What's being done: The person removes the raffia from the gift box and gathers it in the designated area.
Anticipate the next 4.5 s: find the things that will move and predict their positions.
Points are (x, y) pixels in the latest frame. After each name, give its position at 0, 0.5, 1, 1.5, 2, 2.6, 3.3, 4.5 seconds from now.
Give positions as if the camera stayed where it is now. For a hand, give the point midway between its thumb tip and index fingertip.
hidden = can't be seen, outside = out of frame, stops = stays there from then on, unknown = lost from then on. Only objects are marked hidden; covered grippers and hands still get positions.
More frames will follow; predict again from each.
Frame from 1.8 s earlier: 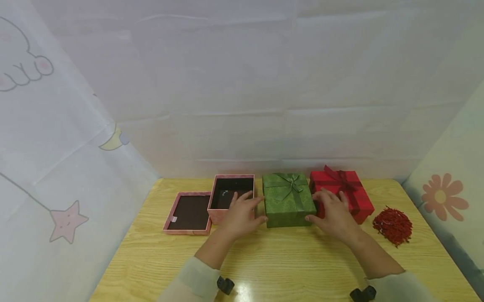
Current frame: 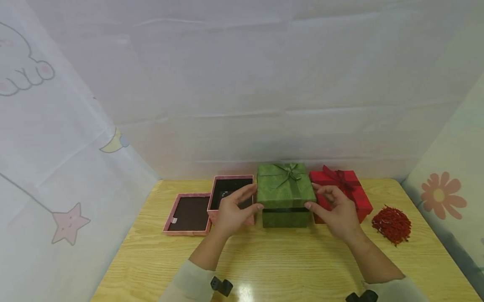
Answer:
green gift box lid with bow: (285, 185) (286, 185) (287, 186) (284, 189) (279, 190) (272, 196) (264, 205) (245, 227)
left hand: (253, 195) (250, 196) (251, 196) (250, 198) (248, 202) (241, 207) (234, 216) (214, 237)
right hand: (306, 200) (306, 195) (307, 194) (302, 196) (295, 203) (288, 208) (280, 217) (262, 239)

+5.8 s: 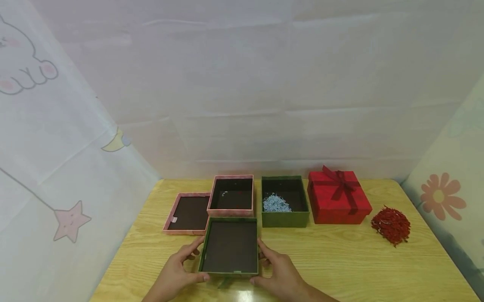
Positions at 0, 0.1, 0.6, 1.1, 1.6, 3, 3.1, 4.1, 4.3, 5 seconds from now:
left hand: (201, 254) (201, 254) (201, 255) (201, 257) (202, 258) (218, 230) (220, 229) (239, 209) (242, 205) (258, 199)
right hand: (247, 258) (246, 258) (244, 260) (244, 260) (245, 261) (260, 234) (262, 231) (271, 207) (272, 203) (270, 195)

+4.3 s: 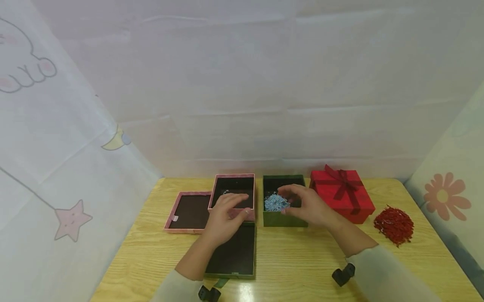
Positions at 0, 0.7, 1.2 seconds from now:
left hand: (243, 204) (259, 198) unknown

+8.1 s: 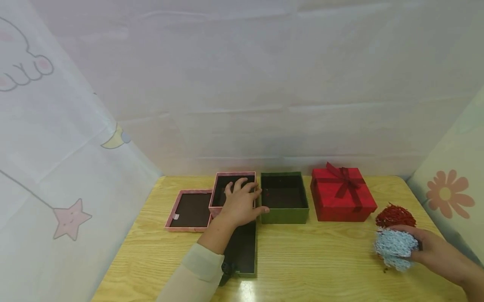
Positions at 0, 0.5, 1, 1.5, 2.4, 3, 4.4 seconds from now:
light blue raffia bunch: (396, 248) (413, 250) (413, 253) (411, 253) (407, 255) stops
left hand: (260, 198) (260, 198) (260, 198) (260, 198) (268, 196) (291, 196) (316, 201)
right hand: (389, 241) (407, 246) (405, 246) (403, 241) (387, 220) (370, 205) (357, 198)

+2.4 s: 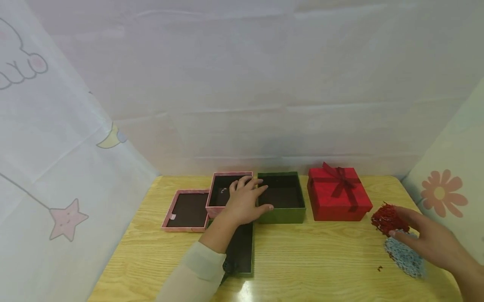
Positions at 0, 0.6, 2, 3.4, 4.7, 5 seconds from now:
red gift box lid with bow: (340, 187) (340, 187) (339, 189) (344, 179) (349, 175) (340, 177)
left hand: (265, 196) (287, 196) (313, 201) (317, 191) (307, 187) (306, 189)
right hand: (382, 219) (366, 205) (352, 198) (361, 191) (360, 182) (362, 182)

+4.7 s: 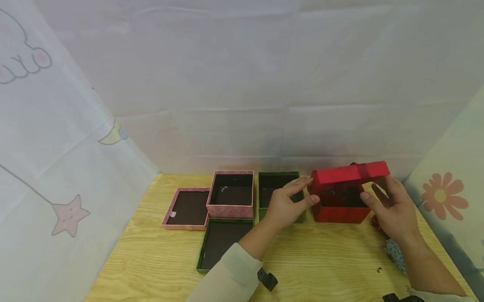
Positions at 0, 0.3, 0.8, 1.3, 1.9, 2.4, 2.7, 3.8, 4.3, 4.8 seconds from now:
red gift box lid with bow: (350, 175) (341, 178) (330, 183) (322, 192) (319, 207) (310, 222) (303, 231) (290, 245) (288, 248) (288, 248)
left hand: (309, 187) (307, 189) (300, 195) (291, 201) (287, 216) (279, 231) (273, 240) (261, 255) (260, 260) (259, 261)
right hand: (362, 183) (364, 183) (351, 191) (340, 203) (336, 220) (327, 234) (319, 241) (304, 254) (303, 260) (305, 260)

